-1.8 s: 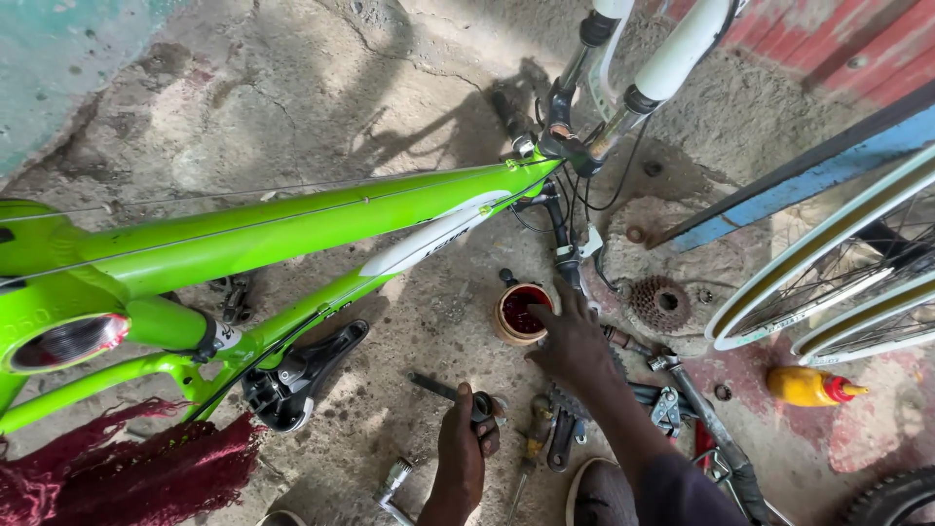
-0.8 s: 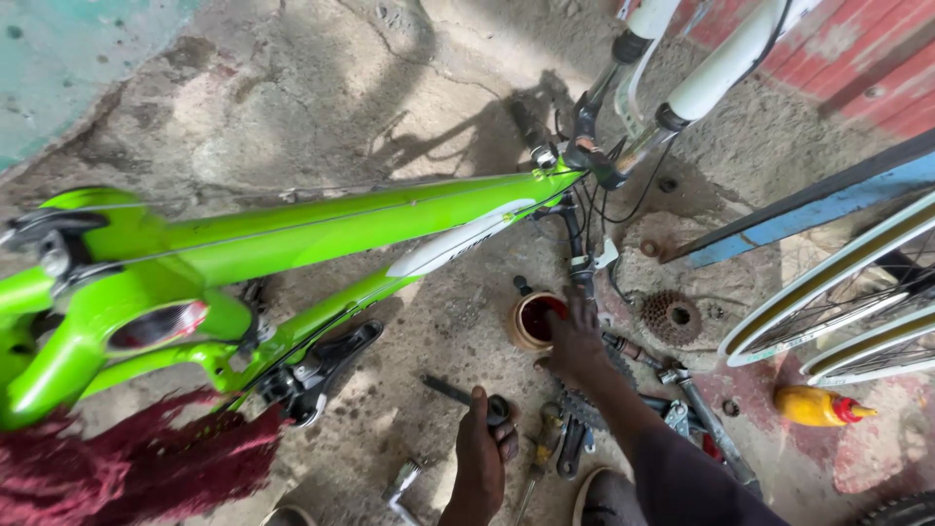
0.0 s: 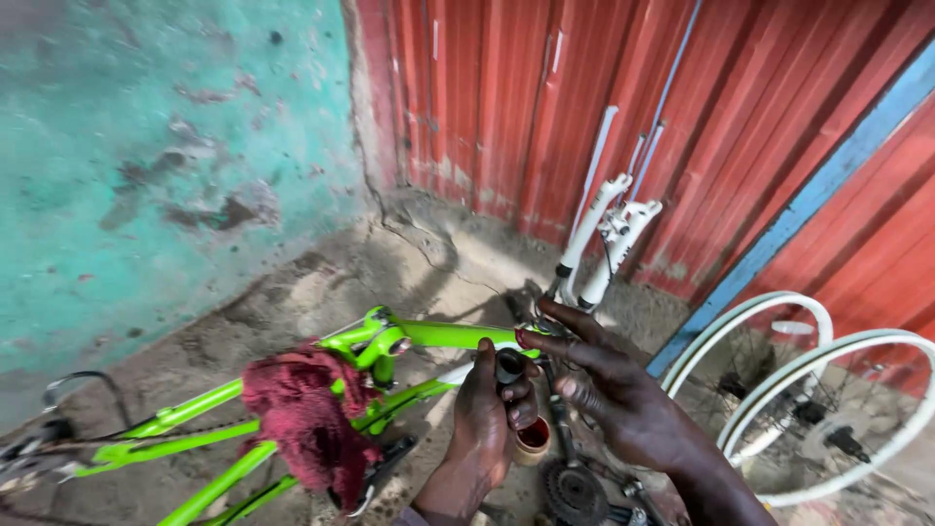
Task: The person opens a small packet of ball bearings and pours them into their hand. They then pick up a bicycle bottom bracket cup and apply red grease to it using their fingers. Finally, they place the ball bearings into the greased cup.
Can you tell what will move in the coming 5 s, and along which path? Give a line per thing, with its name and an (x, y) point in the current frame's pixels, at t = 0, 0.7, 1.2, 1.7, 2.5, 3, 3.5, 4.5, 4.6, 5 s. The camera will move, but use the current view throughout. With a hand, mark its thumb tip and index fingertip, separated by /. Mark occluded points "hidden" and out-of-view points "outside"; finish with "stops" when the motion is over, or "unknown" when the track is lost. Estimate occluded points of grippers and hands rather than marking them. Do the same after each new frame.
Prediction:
metal bottom bracket cup: (510, 365) (429, 401) (431, 404) (433, 408) (445, 414) (456, 419) (452, 411) stops
left hand: (483, 341)/(530, 374) (404, 374)/(431, 411) (409, 377)/(430, 409) (410, 379)/(443, 414) (426, 384)/(452, 405) (433, 393)/(459, 412) (428, 389)/(460, 416) (425, 389)/(451, 420) stops
right hand: (561, 388)/(525, 341) (494, 416)/(426, 387) (472, 439)/(424, 400) (438, 489)/(429, 413) (450, 466)/(435, 414) (443, 441)/(459, 383) (453, 439)/(456, 392) (454, 449)/(446, 421) (454, 451)/(447, 413) (441, 467)/(445, 412)

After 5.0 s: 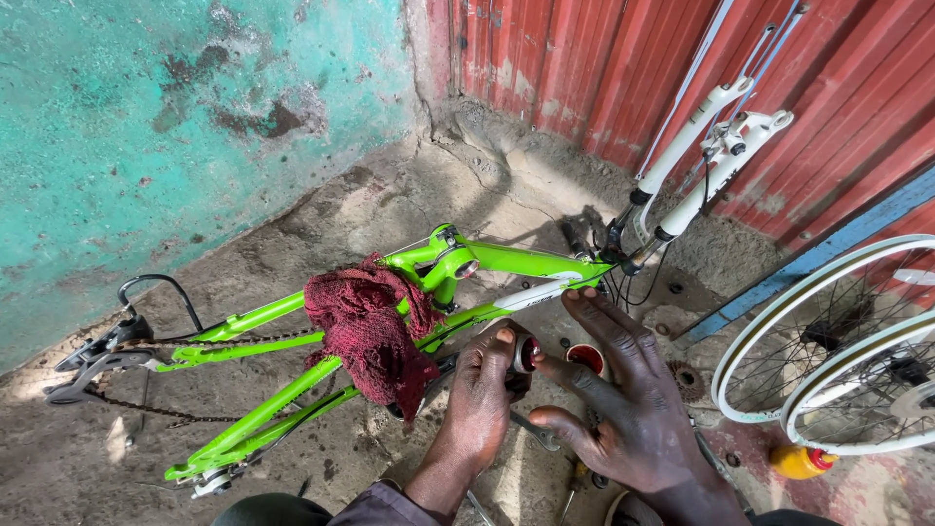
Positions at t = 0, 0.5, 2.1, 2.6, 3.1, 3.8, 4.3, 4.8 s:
metal bottom bracket cup: (526, 354) (539, 355) hidden hidden (540, 376) (527, 330) (554, 317) (564, 319)
bunch of small steel ball bearings: hidden hidden hidden hidden hidden hidden (496, 363) (512, 374)
left hand: (507, 329)/(530, 358) (524, 346)/(543, 357) unknown
right hand: (531, 420)/(539, 361) (636, 274)/(634, 281) (569, 385)/(580, 359) (571, 380)/(578, 349) (571, 381)/(572, 351) (549, 352)/(546, 293) (555, 342)/(577, 270) (561, 341)/(588, 272)

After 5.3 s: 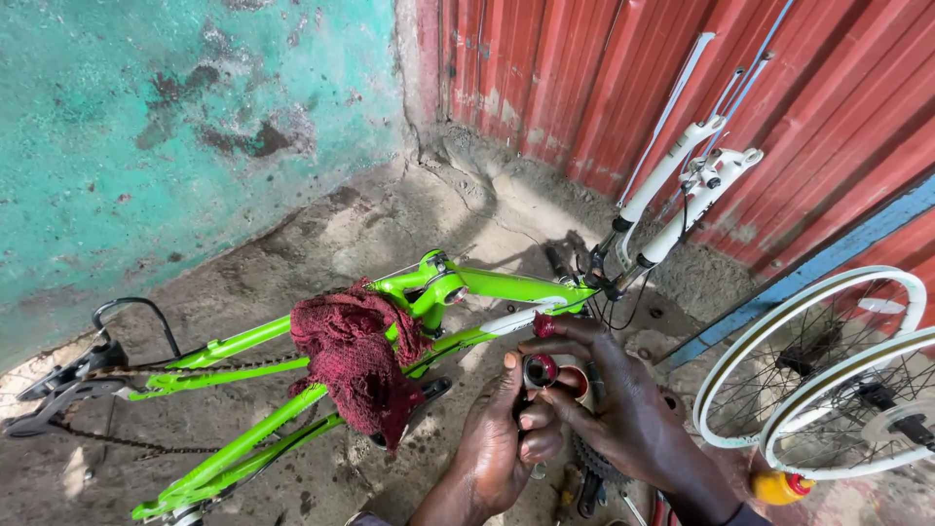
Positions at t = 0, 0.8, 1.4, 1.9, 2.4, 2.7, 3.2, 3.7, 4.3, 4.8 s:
metal bottom bracket cup: (539, 371) (527, 366) (533, 368) (547, 375) (510, 368) (507, 367) (511, 367) (519, 375) (520, 377) (515, 371)
left hand: (511, 355)/(565, 383) (505, 346)/(537, 361) (508, 350)/(555, 372) (517, 361)/(561, 359) (485, 362)/(528, 367) (486, 359)/(508, 378) (493, 357)/(512, 378) (508, 370)/(524, 380) (502, 347)/(520, 387) (496, 342)/(518, 382)
right hand: (543, 388)/(544, 327) (547, 409)/(543, 371) (543, 409)/(562, 364) (553, 390)/(551, 364) (536, 457)/(530, 368) (518, 457)/(517, 370) (536, 444)/(535, 377) (518, 454)/(526, 378) (522, 448)/(521, 373) (533, 440)/(530, 369)

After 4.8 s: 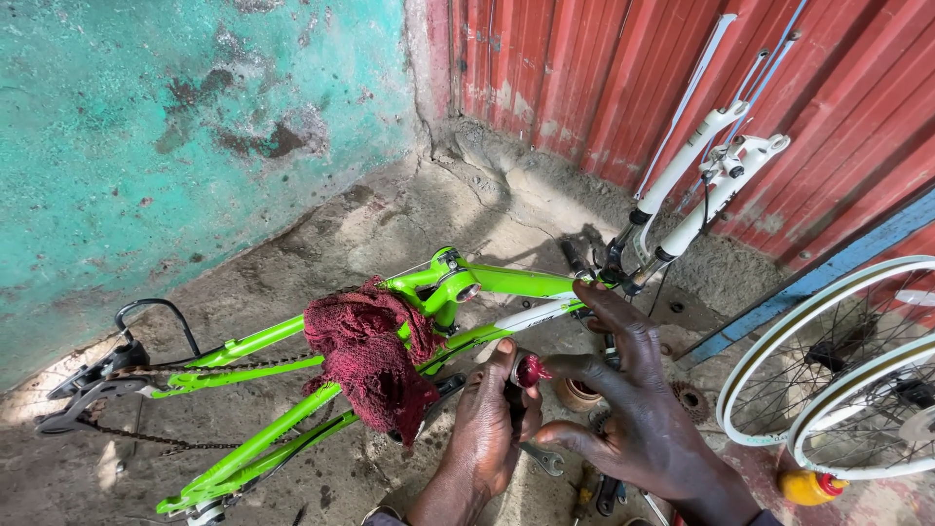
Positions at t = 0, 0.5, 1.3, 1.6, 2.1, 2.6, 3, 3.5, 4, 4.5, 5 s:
metal bottom bracket cup: (524, 370) (526, 364) (534, 377) (523, 375) (519, 372) (513, 369) (523, 374) (544, 387) (549, 393) (550, 406) (553, 407)
left hand: (505, 341)/(528, 381) (503, 346)/(537, 363) (522, 377)/(535, 380) (511, 383)/(532, 376) (505, 385)/(525, 367) (502, 388)/(520, 362) (503, 373)/(541, 379) (529, 380)/(552, 391) (538, 389)/(552, 400) (537, 400)/(555, 410) (542, 401)/(558, 413)
right hand: (541, 442)/(538, 369) (541, 440)/(553, 378) (528, 452)/(536, 375) (542, 435)/(563, 376) (531, 455)/(520, 367) (551, 429)/(526, 385) (537, 404)/(549, 345) (650, 357)/(642, 334) (602, 389)/(596, 381) (597, 395)/(596, 385) (599, 396)/(596, 393)

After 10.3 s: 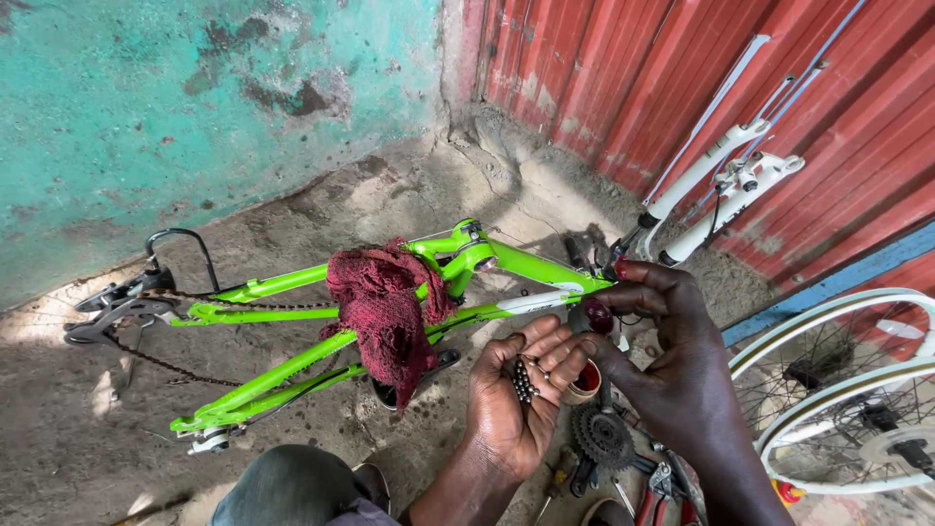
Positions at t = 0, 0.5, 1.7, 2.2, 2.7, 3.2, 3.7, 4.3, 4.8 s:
metal bottom bracket cup: (592, 317) (564, 333) (503, 314) (514, 323) (511, 322) (505, 319) (518, 330) (525, 333) (527, 333)
bunch of small steel ball bearings: (522, 381) (539, 389) (509, 368) (520, 374) (518, 373) (513, 370) (525, 380) (531, 382) hidden
left hand: (520, 343)/(552, 326) (526, 327)/(550, 343) (469, 310)/(554, 291) (485, 317)/(538, 315) (479, 319)/(537, 309) (471, 317)/(531, 309) (487, 323)/(546, 316) (493, 321)/(554, 321) (493, 317)/(544, 328)
right hand: (584, 342)/(621, 271) (565, 356)/(588, 284) (566, 366)/(532, 357) (555, 341)/(562, 342) (569, 356)/(554, 340) (563, 359)/(532, 355) (555, 343)/(555, 342) (560, 340)/(564, 324) (527, 385)/(526, 329)

